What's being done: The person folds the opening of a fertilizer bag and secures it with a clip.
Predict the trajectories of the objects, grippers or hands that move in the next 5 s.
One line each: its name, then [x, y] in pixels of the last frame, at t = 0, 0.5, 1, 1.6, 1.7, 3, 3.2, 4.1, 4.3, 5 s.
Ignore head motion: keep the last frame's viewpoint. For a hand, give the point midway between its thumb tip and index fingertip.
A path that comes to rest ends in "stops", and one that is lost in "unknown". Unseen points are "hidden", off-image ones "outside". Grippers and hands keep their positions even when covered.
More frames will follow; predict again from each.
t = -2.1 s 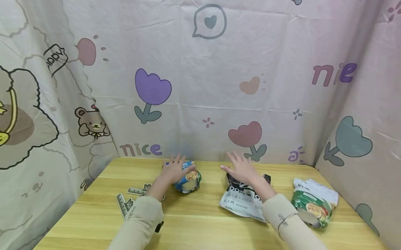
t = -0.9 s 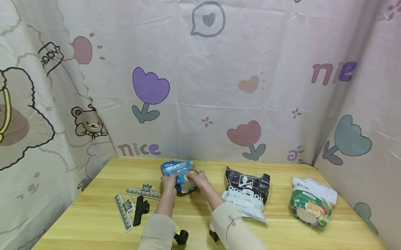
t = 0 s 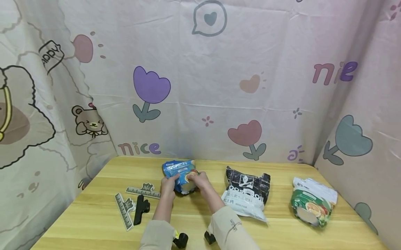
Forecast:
right hand: [187, 177] [186, 179] [190, 180] [190, 180] [189, 180] [191, 186] [191, 186] [191, 185] [190, 185] [190, 181]

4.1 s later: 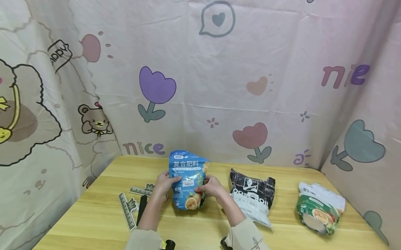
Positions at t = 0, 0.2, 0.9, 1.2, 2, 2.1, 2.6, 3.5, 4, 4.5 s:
blue fertilizer bag: [188, 181] [188, 181] [187, 179] [187, 179] [185, 183] [185, 183] [183, 183] [182, 184] [183, 187] [182, 189]
right hand: [194, 187] [194, 187] [194, 183] [195, 181] [190, 183] [189, 183] [191, 179] [187, 172] stops

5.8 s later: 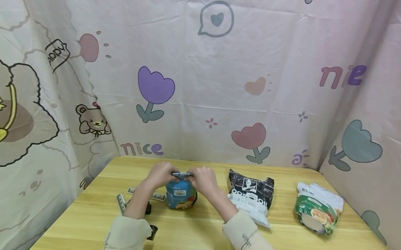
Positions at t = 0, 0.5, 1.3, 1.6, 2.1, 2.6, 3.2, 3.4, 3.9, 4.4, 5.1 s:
right hand: [181, 179] [181, 180] [184, 178] [183, 178] [182, 180] [182, 180] [191, 178] [191, 177] [183, 178] [182, 179] [180, 178]

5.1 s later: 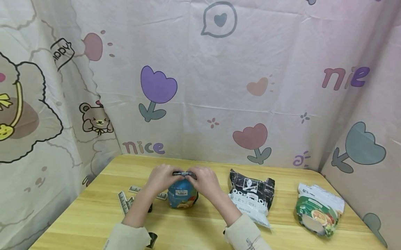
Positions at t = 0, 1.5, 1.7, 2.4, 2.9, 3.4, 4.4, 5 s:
left hand: [179, 178] [175, 175] [172, 175] [167, 175] [165, 176] [179, 175] [176, 175] [170, 176]
right hand: [181, 177] [188, 175] [190, 175] [193, 175] [194, 175] [182, 175] [186, 175] [189, 176]

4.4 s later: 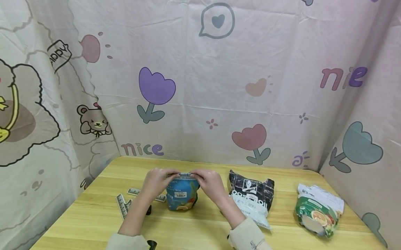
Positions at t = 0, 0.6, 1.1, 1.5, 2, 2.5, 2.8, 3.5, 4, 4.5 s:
left hand: [175, 177] [169, 177] [167, 178] [167, 178] [175, 177] [175, 177] [173, 177] [171, 178] [168, 178] [166, 179]

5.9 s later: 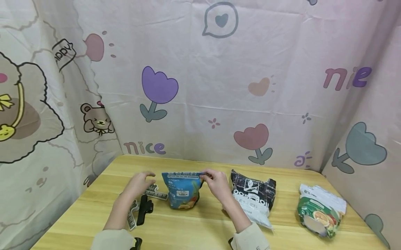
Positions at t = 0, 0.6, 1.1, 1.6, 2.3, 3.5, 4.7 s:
piano-key patterned clip: [151, 192] [151, 192] [152, 190] [159, 172] [168, 150] [188, 163] [192, 172]
left hand: [150, 180] [148, 188] [146, 187] [149, 169] [155, 153] [174, 164] [180, 171]

